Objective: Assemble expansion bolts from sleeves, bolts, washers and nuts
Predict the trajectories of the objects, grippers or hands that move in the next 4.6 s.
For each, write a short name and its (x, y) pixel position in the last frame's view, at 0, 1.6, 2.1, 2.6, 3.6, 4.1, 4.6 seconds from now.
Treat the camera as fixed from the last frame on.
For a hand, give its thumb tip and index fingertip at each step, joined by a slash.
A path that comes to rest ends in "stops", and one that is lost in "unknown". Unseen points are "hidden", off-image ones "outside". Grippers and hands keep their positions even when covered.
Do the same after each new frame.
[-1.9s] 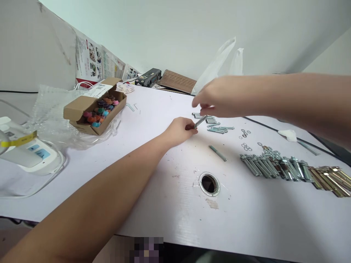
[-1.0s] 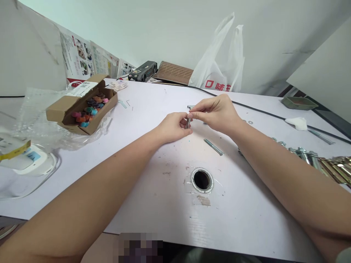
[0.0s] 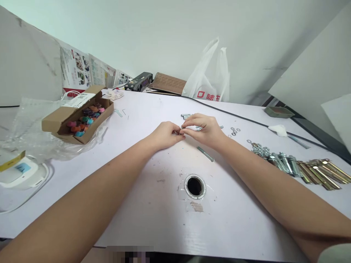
steel hex nut: hidden hidden hidden (185, 120) (184, 128) stops
right hand: (182, 130)/(182, 132) (285, 139)/(290, 140) unknown

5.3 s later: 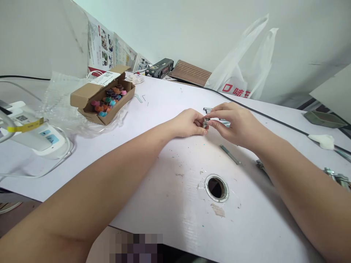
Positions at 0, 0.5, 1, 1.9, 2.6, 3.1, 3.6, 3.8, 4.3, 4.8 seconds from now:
silver expansion bolt: (204, 124) (205, 124) (206, 125) (207, 127) (215, 124) (274, 179) (258, 171) stops
silver expansion bolt: (230, 154) (230, 154) (230, 154) (230, 154) (230, 154) (230, 154) (230, 154) (230, 154) (224, 145) (206, 120)
steel hex nut: (206, 123) (207, 122) (208, 122) hidden hidden hidden (246, 159) (246, 159) hidden hidden
left hand: (207, 135)/(206, 132) (209, 135)/(204, 133) (208, 135)/(208, 133) (208, 136)/(203, 133) (207, 138)/(209, 129) (208, 130)/(207, 133) (211, 131)/(196, 137) (210, 132)/(196, 136) (217, 131)/(204, 138) (218, 107)/(203, 117)
right hand: (210, 122)/(204, 123) (208, 123)/(222, 131) (221, 105)/(218, 127) (206, 126)/(208, 127) (222, 112)/(230, 126) (253, 168)/(294, 173) (272, 140)/(301, 156) (254, 140)/(259, 145) (219, 145)/(235, 150) (203, 118)/(208, 124)

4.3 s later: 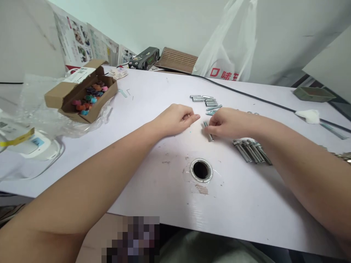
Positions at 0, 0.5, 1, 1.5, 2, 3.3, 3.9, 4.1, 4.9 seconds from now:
silver expansion bolt: (208, 131) (187, 109) (184, 110) stops
silver metal sleeve: hidden hidden hidden (204, 98) (193, 96) (184, 114) stops
left hand: (199, 118)/(188, 126) (197, 94)/(184, 106) (189, 111)/(184, 112) (189, 114)/(182, 115) (189, 116)/(182, 117) (186, 122)/(183, 119) (186, 120)/(181, 120) stops
right hand: (205, 132)/(220, 135) (185, 107)/(191, 112) (199, 108)/(198, 105) (204, 103)/(200, 100) (195, 98)/(197, 104) (194, 86)/(194, 86) (200, 88)/(200, 82) (233, 100)/(236, 99) (241, 122)/(256, 125)

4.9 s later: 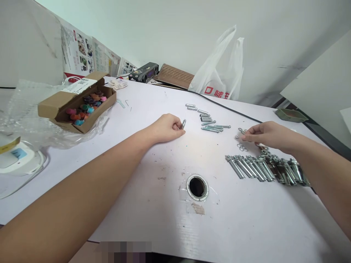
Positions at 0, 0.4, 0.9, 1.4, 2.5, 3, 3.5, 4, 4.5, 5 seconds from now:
small steel washer: (240, 138) (236, 137) (202, 121) (184, 121) (183, 124) (180, 125) (184, 124) (183, 125) hidden hidden
steel hex nut: hidden hidden hidden hidden hidden hidden (260, 145) (227, 129) (182, 121) (184, 122)
right hand: (234, 137)/(247, 141) (232, 139)/(237, 139) (197, 123)/(207, 123) (181, 123)/(188, 124) (225, 126)/(225, 126) unknown

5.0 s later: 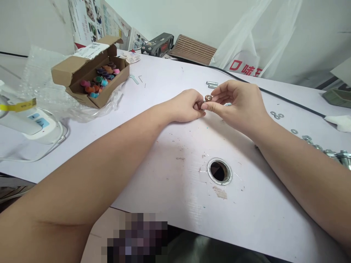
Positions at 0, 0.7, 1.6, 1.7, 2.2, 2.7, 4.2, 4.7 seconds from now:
right hand: (200, 106)/(207, 99) (209, 96)/(207, 97) (226, 119)/(229, 123) (227, 120)/(228, 123) (228, 126)/(229, 130) (224, 121)/(226, 124) (202, 95)/(214, 104) (207, 106)/(201, 110)

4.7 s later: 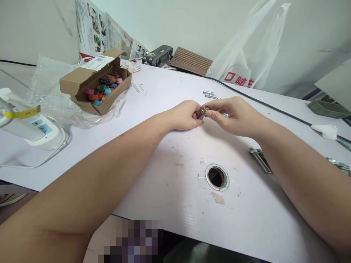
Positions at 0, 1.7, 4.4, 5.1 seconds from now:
silver expansion bolt: (202, 113) (202, 114) (204, 114) (210, 118)
steel hex nut: (206, 109) (203, 109) (206, 111) (212, 114)
left hand: (201, 124)/(199, 123) (198, 124)/(198, 123) (201, 126)/(197, 124) (209, 131)/(201, 130)
right hand: (204, 115)/(199, 118) (212, 98)/(219, 119) (224, 128)/(219, 114) (209, 122)/(205, 122)

